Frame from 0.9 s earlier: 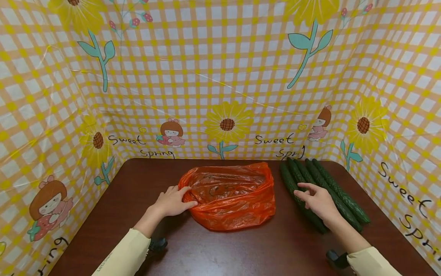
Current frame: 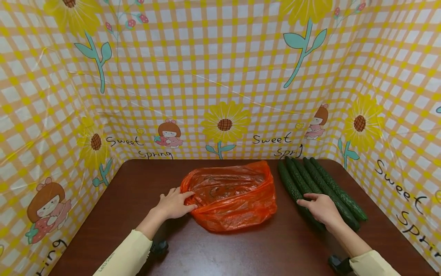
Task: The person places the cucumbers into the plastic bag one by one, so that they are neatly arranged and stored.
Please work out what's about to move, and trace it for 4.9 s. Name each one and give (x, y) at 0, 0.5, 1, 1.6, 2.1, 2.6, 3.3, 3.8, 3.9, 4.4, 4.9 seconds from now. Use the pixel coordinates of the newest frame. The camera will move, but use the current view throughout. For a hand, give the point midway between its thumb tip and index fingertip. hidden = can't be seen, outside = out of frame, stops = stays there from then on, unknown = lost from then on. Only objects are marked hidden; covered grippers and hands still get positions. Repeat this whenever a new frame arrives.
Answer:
right hand: (310, 197) (309, 196) (271, 175) (265, 181) (266, 184) (267, 186) (262, 177) (261, 176) (260, 177) (277, 176) (298, 185)

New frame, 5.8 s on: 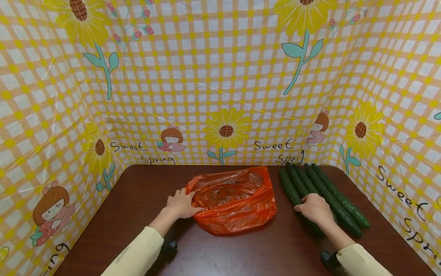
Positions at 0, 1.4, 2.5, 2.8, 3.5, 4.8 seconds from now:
long dark green cucumber: (296, 199) (292, 200) (291, 201) (291, 202) (288, 200) (289, 184)
right hand: (309, 208) (304, 203) (304, 205) (303, 205) (301, 202) (303, 187)

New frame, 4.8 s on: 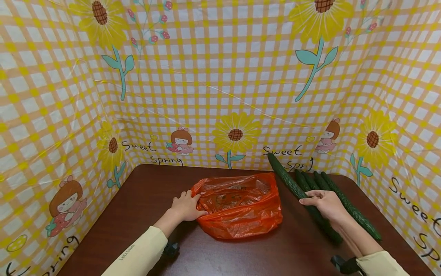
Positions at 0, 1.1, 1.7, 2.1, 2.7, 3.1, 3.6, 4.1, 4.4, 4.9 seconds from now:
red plastic bag: (238, 206) (239, 211) (240, 212) stops
long dark green cucumber: (297, 190) (259, 190) (247, 197) (242, 195) (241, 195) (240, 195) (242, 198) (242, 198) (242, 196) (243, 193)
right hand: (312, 195) (282, 194) (273, 199) (268, 197) (267, 195) (269, 196) (274, 197) (280, 198) (280, 195) (282, 192)

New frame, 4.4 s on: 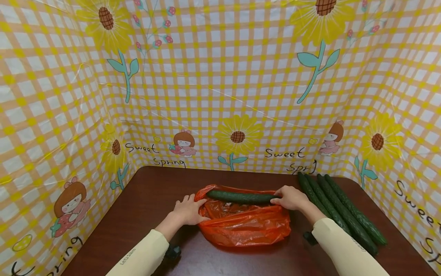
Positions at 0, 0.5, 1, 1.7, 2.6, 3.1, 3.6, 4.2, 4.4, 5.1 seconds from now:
right hand: (283, 198) (285, 195) (287, 200) (289, 195) (280, 193) (266, 197) (264, 197) (264, 194) (265, 194) (270, 197)

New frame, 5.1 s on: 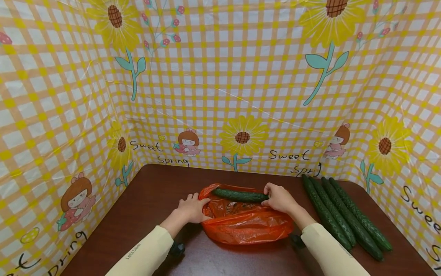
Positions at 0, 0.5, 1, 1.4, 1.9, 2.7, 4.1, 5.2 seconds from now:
right hand: (274, 198) (278, 208) (283, 212) (285, 210) (283, 206) (288, 199) (330, 203) (335, 214)

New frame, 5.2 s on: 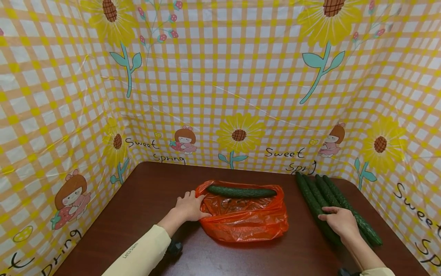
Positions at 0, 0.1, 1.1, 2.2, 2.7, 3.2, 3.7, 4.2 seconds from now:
long dark green cucumber: (316, 209) (315, 209) (312, 208) (307, 207) (307, 207) (306, 207) (304, 205) (306, 200)
right hand: (328, 210) (328, 210) (326, 212) (320, 214) (319, 212) (320, 211) (318, 211) (323, 206)

